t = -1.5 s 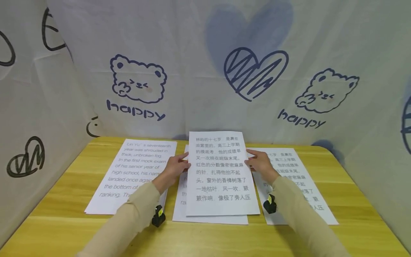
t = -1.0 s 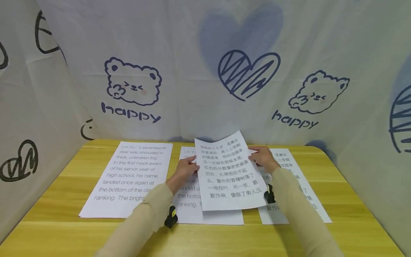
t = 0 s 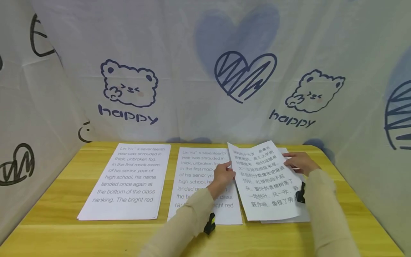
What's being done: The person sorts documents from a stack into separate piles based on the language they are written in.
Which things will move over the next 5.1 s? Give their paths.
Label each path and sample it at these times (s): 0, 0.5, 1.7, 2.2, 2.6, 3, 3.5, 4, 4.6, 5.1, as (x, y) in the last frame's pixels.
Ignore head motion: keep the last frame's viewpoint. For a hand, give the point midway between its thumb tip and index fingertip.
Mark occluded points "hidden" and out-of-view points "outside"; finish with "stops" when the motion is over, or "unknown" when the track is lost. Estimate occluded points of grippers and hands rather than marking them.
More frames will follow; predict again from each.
sheet with Chinese text: (263, 180) (274, 182) stops
left hand: (229, 164) (239, 166) (245, 169) (245, 166) (236, 162) (215, 158) (191, 157) (180, 164) (178, 169) (180, 171)
right hand: (279, 159) (289, 161) (292, 164) (295, 162) (283, 157) (259, 154) (242, 157) (234, 165) (231, 168) (229, 170)

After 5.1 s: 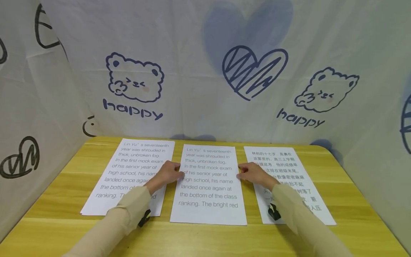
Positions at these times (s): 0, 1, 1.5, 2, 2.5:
sheet with English text: (209, 182) (210, 179) (211, 174) (208, 171) (193, 168)
left hand: (184, 169) (185, 159) (182, 159) (178, 158) (166, 154)
right hand: (234, 169) (234, 162) (236, 157) (235, 157) (223, 155)

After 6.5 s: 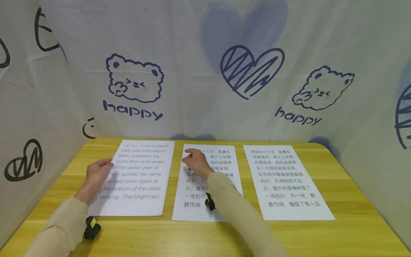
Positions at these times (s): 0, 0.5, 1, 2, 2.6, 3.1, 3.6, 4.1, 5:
sheet with Chinese text: (209, 181) (209, 181) (209, 181) (209, 181) (209, 180) (211, 178) (210, 174) (216, 167) (248, 171)
left hand: (116, 159) (154, 160) (178, 162) (182, 169) (184, 170) (185, 163) (182, 158) (186, 154) (214, 156)
right hand: (184, 153) (209, 150) (229, 156) (235, 165) (233, 167) (234, 161) (234, 156) (240, 151) (267, 154)

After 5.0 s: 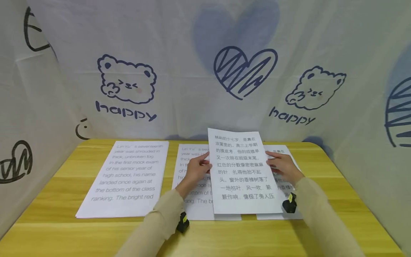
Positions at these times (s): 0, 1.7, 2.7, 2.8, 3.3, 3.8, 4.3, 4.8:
sheet with Chinese text: (242, 171) (275, 179) stops
left hand: (209, 156) (244, 170) (241, 162) (241, 162) (219, 161) (189, 156) (178, 165) (178, 167)
right hand: (262, 154) (293, 158) (288, 155) (283, 153) (259, 150) (238, 155) (229, 159) (231, 163)

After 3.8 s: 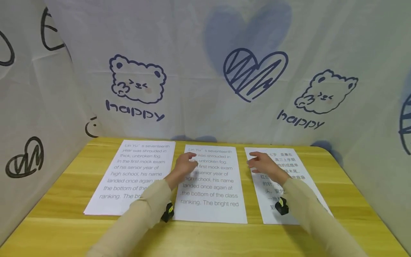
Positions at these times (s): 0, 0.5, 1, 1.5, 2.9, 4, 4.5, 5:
sheet with English text: (211, 182) (211, 182) (211, 182) (211, 181) (214, 173) (166, 173) (145, 173) (133, 175)
left hand: (196, 157) (185, 166) (184, 167) (184, 164) (183, 159) (142, 157) (122, 156) (111, 157)
right hand: (245, 157) (235, 161) (237, 166) (235, 166) (238, 160) (197, 161) (178, 159) (167, 157)

